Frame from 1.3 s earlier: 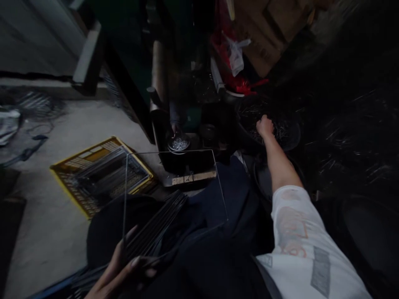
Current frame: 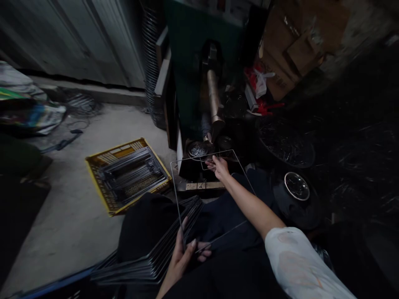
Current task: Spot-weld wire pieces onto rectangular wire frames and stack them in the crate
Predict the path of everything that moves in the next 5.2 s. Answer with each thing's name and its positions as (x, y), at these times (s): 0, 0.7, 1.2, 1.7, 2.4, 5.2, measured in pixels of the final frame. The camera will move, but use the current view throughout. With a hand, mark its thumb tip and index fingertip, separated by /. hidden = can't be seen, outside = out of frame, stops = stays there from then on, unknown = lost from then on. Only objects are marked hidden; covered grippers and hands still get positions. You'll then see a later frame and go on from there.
rectangular wire frame: (212, 194) (217, 193) (219, 192) (222, 192) (226, 190) hidden
U-shaped wire piece: (211, 164) (214, 159) (215, 156) (216, 154) (220, 150) hidden
left hand: (197, 237)/(185, 221) (198, 237)/(187, 221) (202, 239)/(194, 220) (205, 239)/(199, 217) (208, 236)/(203, 214) unknown
right hand: (213, 154)/(214, 158) (216, 149)/(218, 153) (218, 145)/(221, 149) (220, 142)/(224, 145) (223, 140)/(226, 143) (280, 146)/(278, 149)

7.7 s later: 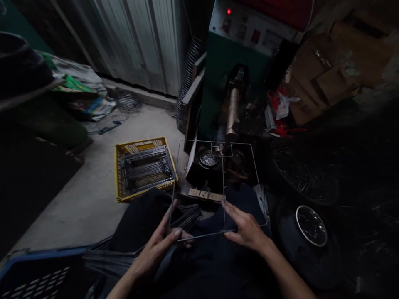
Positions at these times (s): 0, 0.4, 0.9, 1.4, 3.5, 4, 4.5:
rectangular wire frame: (218, 188) (218, 186) (216, 174) (220, 133) hidden hidden (220, 189)
U-shaped wire piece: (221, 149) (222, 148) (222, 142) (221, 112) hidden hidden hidden
straight wire rod: (224, 189) (224, 188) (225, 177) (222, 137) hidden hidden hidden
left hand: (180, 226)/(175, 204) (181, 224)/(175, 203) (185, 208)/(178, 188) (191, 156)/(186, 140) unknown
right hand: (230, 232)/(223, 202) (231, 231)/(223, 200) (228, 214)/(225, 186) (230, 161)/(232, 146) unknown

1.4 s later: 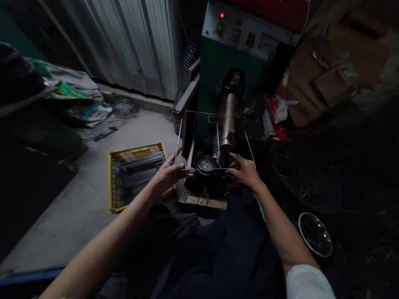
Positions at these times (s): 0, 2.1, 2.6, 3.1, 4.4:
rectangular wire frame: (216, 141) hidden hidden (217, 202) (190, 184)

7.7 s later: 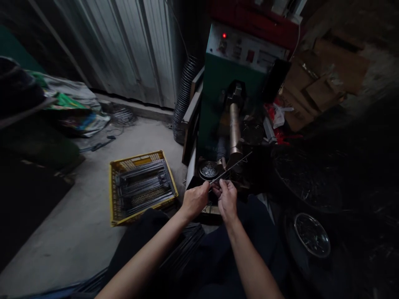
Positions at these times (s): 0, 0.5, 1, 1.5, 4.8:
rectangular wire frame: (227, 171) (230, 165) (231, 165) (236, 165) (179, 235)
left hand: (204, 189)/(207, 190) (209, 184)/(211, 185) (210, 183)/(212, 184) (213, 180)/(214, 181) (153, 240)/(155, 241)
right hand: (220, 179)/(222, 181) (225, 175)/(226, 177) (226, 173)/(227, 175) (229, 171)/(230, 174) (306, 183)/(307, 181)

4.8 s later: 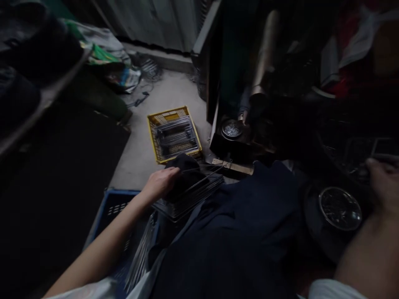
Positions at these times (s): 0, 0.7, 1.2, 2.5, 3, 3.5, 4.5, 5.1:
rectangular wire frame: hidden (178, 200) (180, 198) (234, 156) (240, 199) (243, 209) (244, 203) (246, 199)
U-shaped wire piece: hidden (288, 192) (279, 195) hidden (303, 244) (366, 240) (252, 158) (257, 154)
left hand: (174, 176)/(176, 178) (169, 205)/(170, 206) (174, 189)/(173, 189) (180, 172)/(185, 172) (203, 216)/(203, 191) (201, 236)/(205, 203) (206, 235)/(208, 199) (205, 230)/(210, 199)
right hand: (366, 153)/(369, 151) (295, 198)/(293, 189) (281, 194)/(280, 192) (272, 216)/(273, 213) (296, 236)/(297, 234) (396, 243)/(379, 238) (259, 149)/(260, 153) (264, 142)/(266, 148)

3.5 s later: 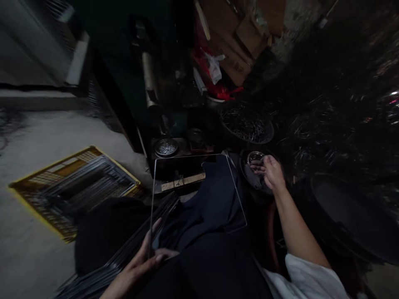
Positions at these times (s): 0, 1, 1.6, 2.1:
rectangular wire frame: (195, 199) (194, 194) (194, 191) (191, 184)
U-shaped wire piece: (258, 164) (186, 158) (187, 152) (182, 148)
left hand: (161, 248)/(158, 223) (168, 246)/(161, 217) (168, 244)/(164, 217) unknown
right hand: (263, 157)/(262, 160) (187, 148)/(190, 151) (186, 141)/(191, 145) (181, 137)/(187, 139)

